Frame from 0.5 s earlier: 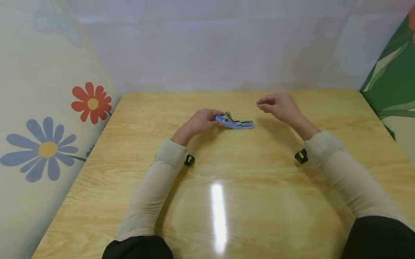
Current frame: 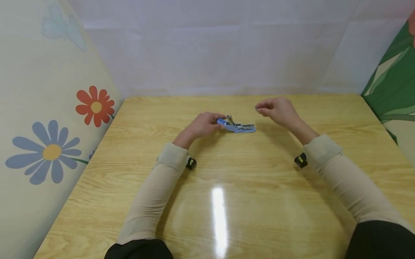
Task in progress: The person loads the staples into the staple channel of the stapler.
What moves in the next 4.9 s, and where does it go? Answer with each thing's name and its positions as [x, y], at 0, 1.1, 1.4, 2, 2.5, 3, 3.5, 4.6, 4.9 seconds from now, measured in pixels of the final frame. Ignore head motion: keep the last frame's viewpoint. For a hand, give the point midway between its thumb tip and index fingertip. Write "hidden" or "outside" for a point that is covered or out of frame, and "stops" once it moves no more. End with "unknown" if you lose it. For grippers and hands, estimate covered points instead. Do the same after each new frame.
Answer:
small strip of metal staples: [256, 109] [249, 114] [247, 118] [247, 121] [246, 123] [246, 124] [245, 126] [245, 127] hidden
right hand: [242, 109] [235, 115] [234, 118] [234, 122] [233, 123] [233, 124] [232, 125] [233, 127] [237, 126]

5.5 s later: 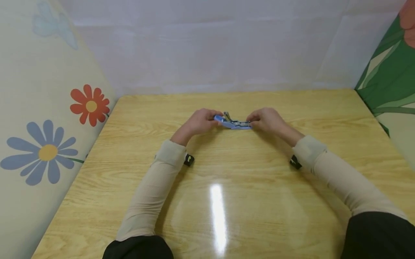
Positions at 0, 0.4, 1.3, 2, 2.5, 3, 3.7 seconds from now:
blue stapler: [233, 124] [233, 124] [237, 121] [241, 121] [241, 120] [243, 121] [246, 122]
left hand: [209, 118] [208, 115] [218, 108] [225, 110] [227, 112] [230, 115] [234, 120]

